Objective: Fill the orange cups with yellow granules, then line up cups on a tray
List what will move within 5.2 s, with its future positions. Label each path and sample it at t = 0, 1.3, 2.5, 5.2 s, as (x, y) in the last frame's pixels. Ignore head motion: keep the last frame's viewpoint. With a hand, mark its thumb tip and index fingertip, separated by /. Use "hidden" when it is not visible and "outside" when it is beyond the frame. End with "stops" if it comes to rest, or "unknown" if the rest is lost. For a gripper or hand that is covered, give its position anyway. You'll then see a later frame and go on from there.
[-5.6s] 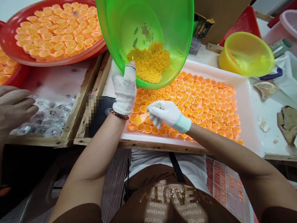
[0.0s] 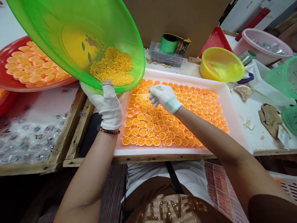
green plastic basin of yellow granules: (84, 38) (85, 30) (82, 28) (98, 33)
small translucent plastic spoon: (145, 96) (141, 100) (134, 79) (143, 77)
left hand: (109, 82)/(85, 74) (109, 84)/(86, 73) (112, 83)/(87, 72) (117, 85)/(96, 72)
right hand: (149, 89)/(149, 92) (147, 92)/(148, 95) (144, 75)/(145, 76) (151, 72)/(153, 74)

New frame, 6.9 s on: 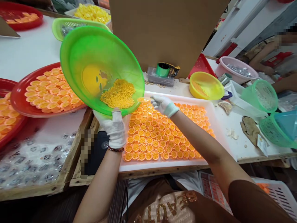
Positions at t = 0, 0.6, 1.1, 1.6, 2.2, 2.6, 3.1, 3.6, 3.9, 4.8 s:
small translucent plastic spoon: (144, 99) (153, 103) (132, 99) (147, 111) (136, 95) (131, 98) (140, 113) (136, 96) (130, 98) (142, 90)
right hand: (152, 97)/(152, 98) (156, 102)/(155, 105) (135, 95)/(135, 96) (151, 106)/(151, 108) (138, 93)/(138, 97) (137, 94)/(138, 94) (143, 110)/(142, 113) (139, 94)/(138, 99) (134, 94)/(133, 95) (146, 92)/(145, 96)

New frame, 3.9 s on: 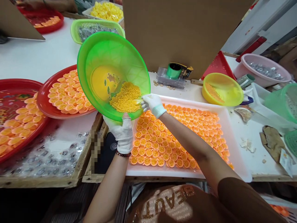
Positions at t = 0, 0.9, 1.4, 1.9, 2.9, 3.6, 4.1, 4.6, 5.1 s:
small translucent plastic spoon: (138, 102) (151, 95) (140, 101) (146, 111) (147, 100) (151, 97) (140, 99) (153, 106) (154, 97)
left hand: (127, 114)/(108, 108) (128, 115)/(107, 108) (128, 114)/(107, 108) (127, 114)/(105, 108) (127, 115)/(105, 108) (127, 114)/(105, 108) (126, 114)/(105, 108) (123, 114)/(108, 111) (123, 113)/(119, 109)
right hand: (142, 97)/(142, 99) (155, 97)/(154, 101) (147, 97)/(148, 98) (149, 110)/(148, 113) (154, 96)/(155, 98) (156, 94)/(155, 97) (145, 95)/(146, 96) (158, 103)/(157, 105) (161, 93)/(161, 95)

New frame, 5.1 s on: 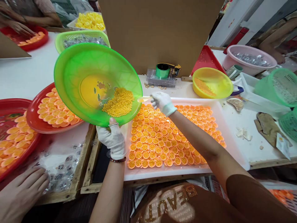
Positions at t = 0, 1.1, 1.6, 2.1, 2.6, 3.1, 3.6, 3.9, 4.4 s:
green plastic basin of yellow granules: (98, 85) (96, 85) (99, 85) (93, 83) (89, 82) (89, 82) (94, 85) (87, 84) (92, 84)
small translucent plastic spoon: (144, 99) (150, 105) (130, 105) (147, 105) (139, 107) (146, 94) (133, 102) (149, 104) (147, 95)
left hand: (113, 119)/(110, 116) (119, 120)/(120, 130) (125, 121)/(127, 126) (114, 121)/(116, 133) (108, 122)/(114, 130) (113, 121)/(116, 131) (114, 122)/(117, 132) (110, 123)/(115, 132) (113, 123)/(116, 131)
right hand: (151, 95)/(150, 97) (154, 101)/(153, 104) (128, 103)/(129, 103) (151, 98)/(151, 99) (142, 104)/(143, 107) (149, 90)/(149, 92) (139, 98)/(140, 99) (153, 98)/(152, 100) (151, 91)/(149, 95)

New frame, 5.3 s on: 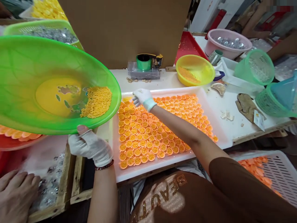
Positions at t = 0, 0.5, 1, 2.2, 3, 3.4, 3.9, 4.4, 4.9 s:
green plastic basin of yellow granules: (53, 85) (61, 87) (68, 83) (71, 83) (63, 83) (70, 83) (63, 82) (61, 82) (65, 83)
small translucent plastic spoon: (129, 99) (131, 96) (112, 107) (113, 105) (134, 105) (114, 105) (126, 103) (130, 103) (106, 107)
left hand: (81, 127)/(90, 138) (82, 126)/(89, 140) (97, 124)/(102, 132) (102, 123)/(105, 134) (103, 123)/(105, 134) (104, 123)/(108, 131) (103, 123)/(105, 135) (104, 123)/(106, 133) (103, 124)/(107, 128)
right hand: (134, 93)/(134, 94) (135, 90)/(133, 94) (114, 101)/(114, 103) (115, 99)/(115, 103) (139, 103)/(140, 106) (116, 99)/(116, 103) (133, 96)/(133, 98) (134, 102)/(133, 106) (110, 102)/(112, 103)

